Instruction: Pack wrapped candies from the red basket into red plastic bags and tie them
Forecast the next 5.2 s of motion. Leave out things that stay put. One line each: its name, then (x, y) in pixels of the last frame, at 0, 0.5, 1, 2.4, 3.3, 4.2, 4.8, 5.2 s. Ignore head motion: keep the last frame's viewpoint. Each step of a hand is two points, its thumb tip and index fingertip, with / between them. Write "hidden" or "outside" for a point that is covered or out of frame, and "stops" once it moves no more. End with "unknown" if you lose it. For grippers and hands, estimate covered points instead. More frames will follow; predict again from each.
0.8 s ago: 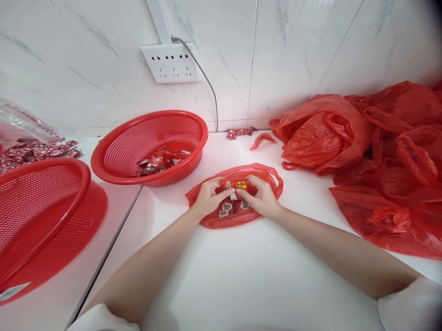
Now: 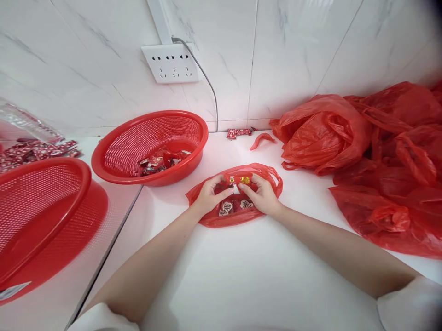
red candy packet with gold lettering: (238, 184) (235, 191) (236, 193) (237, 183) (235, 177) (236, 179) (234, 173) (235, 170)
left hand: (234, 190)/(233, 183) (233, 187)/(230, 187) (235, 190)/(233, 190) (234, 187)/(235, 181) (235, 189)/(236, 181) (235, 189)/(237, 180) (233, 187)/(233, 180) (229, 182)/(232, 186)
right hand: (240, 184)/(237, 183) (240, 186)/(240, 188) (241, 190)/(240, 192) (239, 186)/(236, 180) (237, 187)/(233, 182) (238, 187)/(234, 183) (241, 181)/(244, 191) (245, 178)/(246, 188)

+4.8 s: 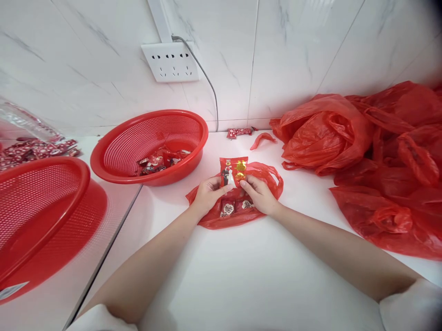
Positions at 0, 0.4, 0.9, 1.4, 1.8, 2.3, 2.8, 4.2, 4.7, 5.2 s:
red plastic bag: (235, 200) (235, 200) (235, 200) (235, 200) (235, 200) (235, 200) (235, 200) (235, 200) (235, 199) (241, 189)
red candy packet with gold lettering: (234, 173) (235, 170) (250, 159) (238, 195) (239, 199) stops
left hand: (233, 187)/(233, 180) (229, 182)/(231, 186) (224, 174)/(232, 183) (129, 149)/(133, 146) (140, 164)/(136, 177) (158, 180)/(158, 176) unknown
right hand: (241, 181)/(244, 191) (245, 178)/(246, 188) (252, 167)/(256, 156) (244, 181)/(240, 171) (225, 157)/(217, 147) (269, 135)/(264, 143) (288, 135)/(282, 141) (248, 168)/(242, 175) (267, 189)/(258, 165) (273, 168)/(263, 166)

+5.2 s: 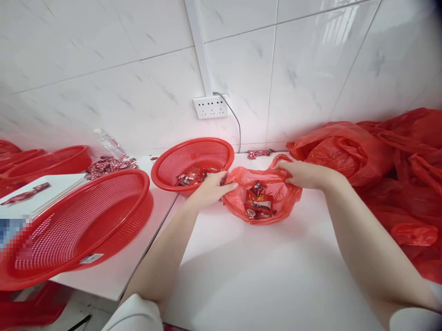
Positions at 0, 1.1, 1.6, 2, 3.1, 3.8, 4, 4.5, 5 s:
red plastic bag: (261, 196) (249, 197) (244, 191) stops
shiny dark brown wrapped candy: (258, 188) (253, 194) (248, 186) (253, 190) (259, 198) stops
left hand: (237, 184)/(234, 186) (246, 209)/(242, 209) (242, 180)/(235, 191) (248, 197)/(241, 205) (268, 218)/(259, 231) stops
right hand: (290, 181)/(281, 179) (257, 195)/(255, 198) (252, 188)/(243, 190) (258, 182)/(250, 180) (254, 184)/(255, 192) stops

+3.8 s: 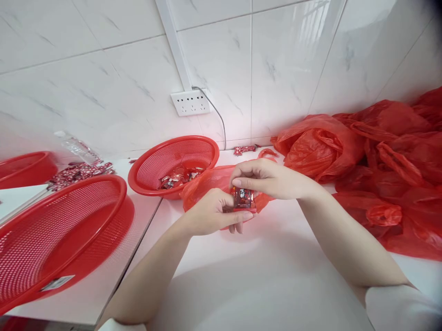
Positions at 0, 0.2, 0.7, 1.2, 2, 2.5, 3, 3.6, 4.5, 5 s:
red plastic bag: (227, 191) (227, 191) (227, 191) (227, 191) (227, 191) (227, 191) (227, 191) (227, 191) (237, 197) (228, 194)
dark red candy with white heart: (245, 209) (245, 209) (245, 209) (245, 209) (245, 209) (245, 209) (245, 209) (245, 209) (240, 207) (237, 197)
shiny dark brown wrapped candy: (242, 197) (243, 196) (243, 197) (243, 198) (243, 198) (243, 198) (243, 198) (217, 181) hidden hidden
left hand: (253, 217)/(244, 230) (253, 217)/(244, 230) (253, 217)/(244, 230) (252, 217)/(243, 230) (253, 217)/(244, 230) (253, 216)/(244, 230) (253, 217)/(244, 230) (228, 187)/(218, 200) (223, 192)/(221, 185) (239, 197)/(239, 203)
right hand: (235, 183)/(238, 193) (235, 184)/(237, 193) (235, 185)/(237, 193) (235, 184)/(238, 194) (236, 185)/(238, 194) (235, 186)/(237, 194) (235, 186)/(237, 195) (238, 179)/(235, 180) (248, 208)/(244, 210) (241, 202)/(231, 186)

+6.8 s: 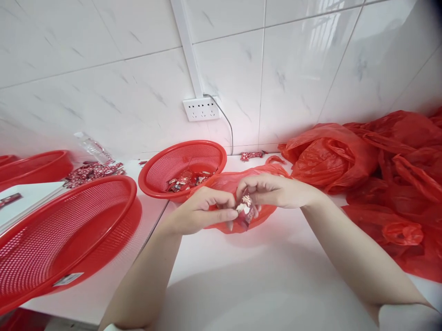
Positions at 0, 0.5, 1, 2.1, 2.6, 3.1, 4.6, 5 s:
dark red candy with white heart: (244, 208) (248, 188) (236, 185) (235, 182) (235, 188) (240, 198) (231, 198) (220, 209)
left hand: (240, 215)/(230, 224) (233, 187)/(231, 189) (233, 184)/(236, 192) (230, 180)/(225, 190) (232, 178)/(238, 188) (244, 203)/(247, 200) (231, 200)/(219, 209) (222, 201)/(221, 204)
right hand: (248, 203)/(242, 205) (261, 182)/(255, 187) (245, 184)/(241, 183) (239, 188)/(247, 199) (245, 184)/(252, 189) (238, 196)/(248, 208) (241, 184)/(242, 186) (236, 208)/(238, 213)

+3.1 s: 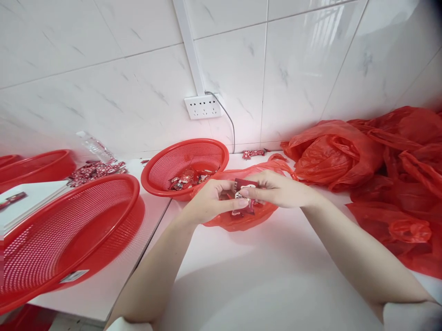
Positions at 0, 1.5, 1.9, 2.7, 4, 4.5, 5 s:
dark red candy with white heart: (237, 212) (237, 212) (238, 206) (239, 190) (237, 216) stops
dark red candy with white heart: (244, 196) (234, 196) (223, 207) (218, 216) stops
left hand: (248, 201)/(251, 197) (235, 198)/(223, 207) (225, 199)/(224, 202) (244, 198)/(244, 201) (239, 194)/(228, 202) (234, 191)/(226, 199) (234, 191)/(226, 200)
right hand: (242, 194)/(252, 205) (244, 182)/(245, 184) (239, 206)/(241, 211) (240, 183)/(258, 191) unknown

